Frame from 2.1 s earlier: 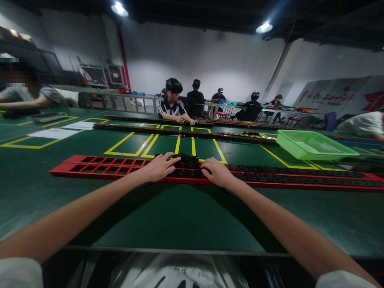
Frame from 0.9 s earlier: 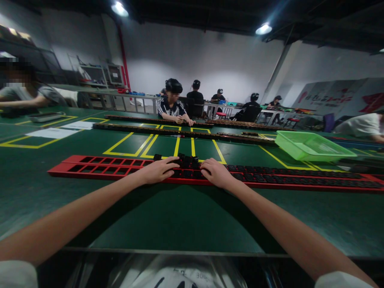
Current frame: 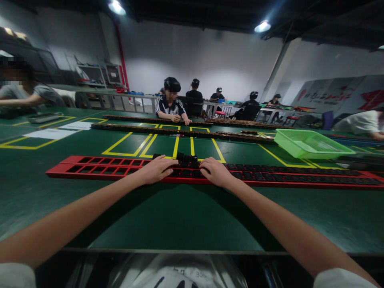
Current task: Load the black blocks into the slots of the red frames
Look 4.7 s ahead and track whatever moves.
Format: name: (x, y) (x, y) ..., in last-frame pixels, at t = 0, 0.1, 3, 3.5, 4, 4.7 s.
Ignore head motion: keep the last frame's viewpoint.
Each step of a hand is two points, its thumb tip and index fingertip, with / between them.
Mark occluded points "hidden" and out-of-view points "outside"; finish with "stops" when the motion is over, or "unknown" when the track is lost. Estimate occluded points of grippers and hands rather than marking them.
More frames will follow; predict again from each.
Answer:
long red slotted frame: (230, 168) (230, 168) (242, 169) (237, 169) stops
long red slotted frame: (234, 178) (234, 178) (242, 180) (239, 178) stops
right hand: (201, 170)/(199, 170) (201, 169)/(198, 170) (212, 180)/(208, 162) (204, 169)/(203, 165) stops

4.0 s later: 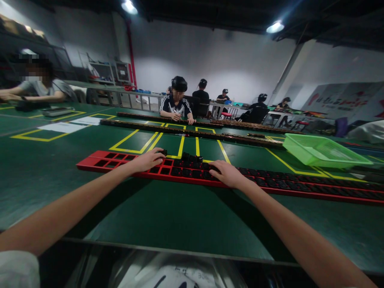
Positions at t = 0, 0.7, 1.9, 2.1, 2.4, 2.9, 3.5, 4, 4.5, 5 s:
small black block: (163, 153) (157, 155) (156, 149) (157, 151) (159, 152) (167, 165) (167, 168) stops
left hand: (163, 160)/(166, 157) (161, 158)/(158, 156) (157, 155)/(159, 147) (159, 154)/(160, 147) (157, 153)/(162, 149) (167, 162)/(170, 164) (170, 162)/(168, 166) (169, 160)/(168, 165) (169, 159)/(168, 164) (170, 163)/(168, 167)

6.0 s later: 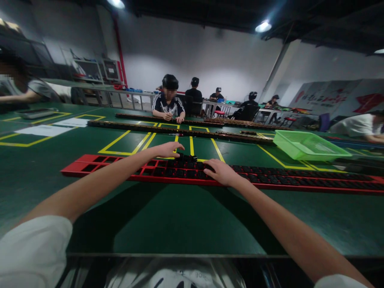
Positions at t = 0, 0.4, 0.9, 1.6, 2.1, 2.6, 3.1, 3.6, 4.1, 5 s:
small black block: (181, 155) (161, 146) (148, 149) (153, 155) (159, 158) (161, 160) (162, 160) (162, 160) (162, 161) (160, 163)
left hand: (181, 156)/(182, 153) (162, 141)/(165, 144) (149, 145)/(150, 144) (159, 157)/(159, 152) (161, 159)/(161, 156) (161, 157)/(162, 158) (162, 158)/(163, 158) (162, 158)/(163, 160) (163, 161)/(166, 158) (162, 163)/(166, 160)

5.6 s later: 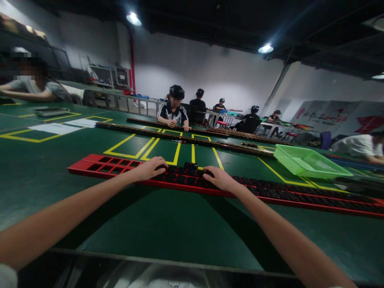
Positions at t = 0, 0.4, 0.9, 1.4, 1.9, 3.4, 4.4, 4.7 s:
small black block: (163, 169) (160, 164) (158, 160) (157, 160) (154, 161) (155, 166) stops
small black block: (193, 166) (180, 160) (169, 154) (169, 156) (170, 156) (175, 155) stops
left hand: (165, 169)/(167, 169) (163, 161)/(164, 162) (156, 163)/(160, 160) (156, 157)/(160, 155) (156, 155)/(158, 158) (159, 159)/(158, 163) stops
right hand: (203, 174)/(201, 169) (177, 163)/(178, 163) (165, 159)/(164, 152) (168, 161)/(165, 153) (168, 161)/(166, 153) (174, 160)/(172, 157) (167, 161)/(170, 165) (167, 161)/(170, 165)

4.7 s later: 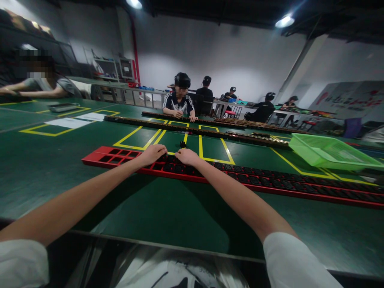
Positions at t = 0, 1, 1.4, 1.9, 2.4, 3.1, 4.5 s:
long red slotted frame: (245, 170) (245, 170) (245, 170) (245, 170) (249, 176) (228, 170) (198, 155)
long red slotted frame: (248, 182) (248, 182) (248, 182) (248, 182) (247, 184) (228, 181) (197, 164)
small black block: (182, 146) (179, 152) (179, 154) hidden hidden hidden hidden
right hand: (175, 153)/(178, 157) (175, 153)/(177, 150) (175, 153)/(177, 149) (175, 154)/(177, 151) (205, 175)/(198, 158) (243, 190)/(232, 164) (235, 172)/(229, 154)

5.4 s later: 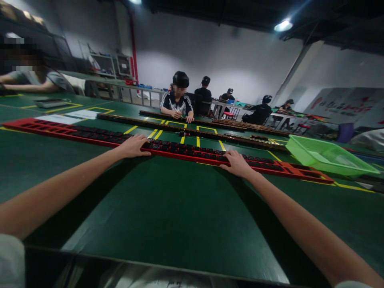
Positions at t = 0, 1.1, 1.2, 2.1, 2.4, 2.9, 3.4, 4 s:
long red slotted frame: (185, 156) (185, 163) (187, 171) (190, 207) (189, 206) (193, 214) (189, 197) (212, 195)
left hand: (151, 153)/(149, 144) (150, 161)/(145, 152) (153, 169)/(148, 158) (117, 197)/(120, 187) (136, 186)/(127, 190) (146, 171)/(136, 174) (138, 156)/(130, 164) (139, 178)/(145, 166)
right hand: (220, 165)/(222, 156) (220, 176)/(224, 168) (232, 186)/(235, 176) (353, 250)/(333, 235) (231, 186)/(226, 179) (128, 210)/(115, 191) (134, 191)/(124, 175) (177, 188)/(175, 168)

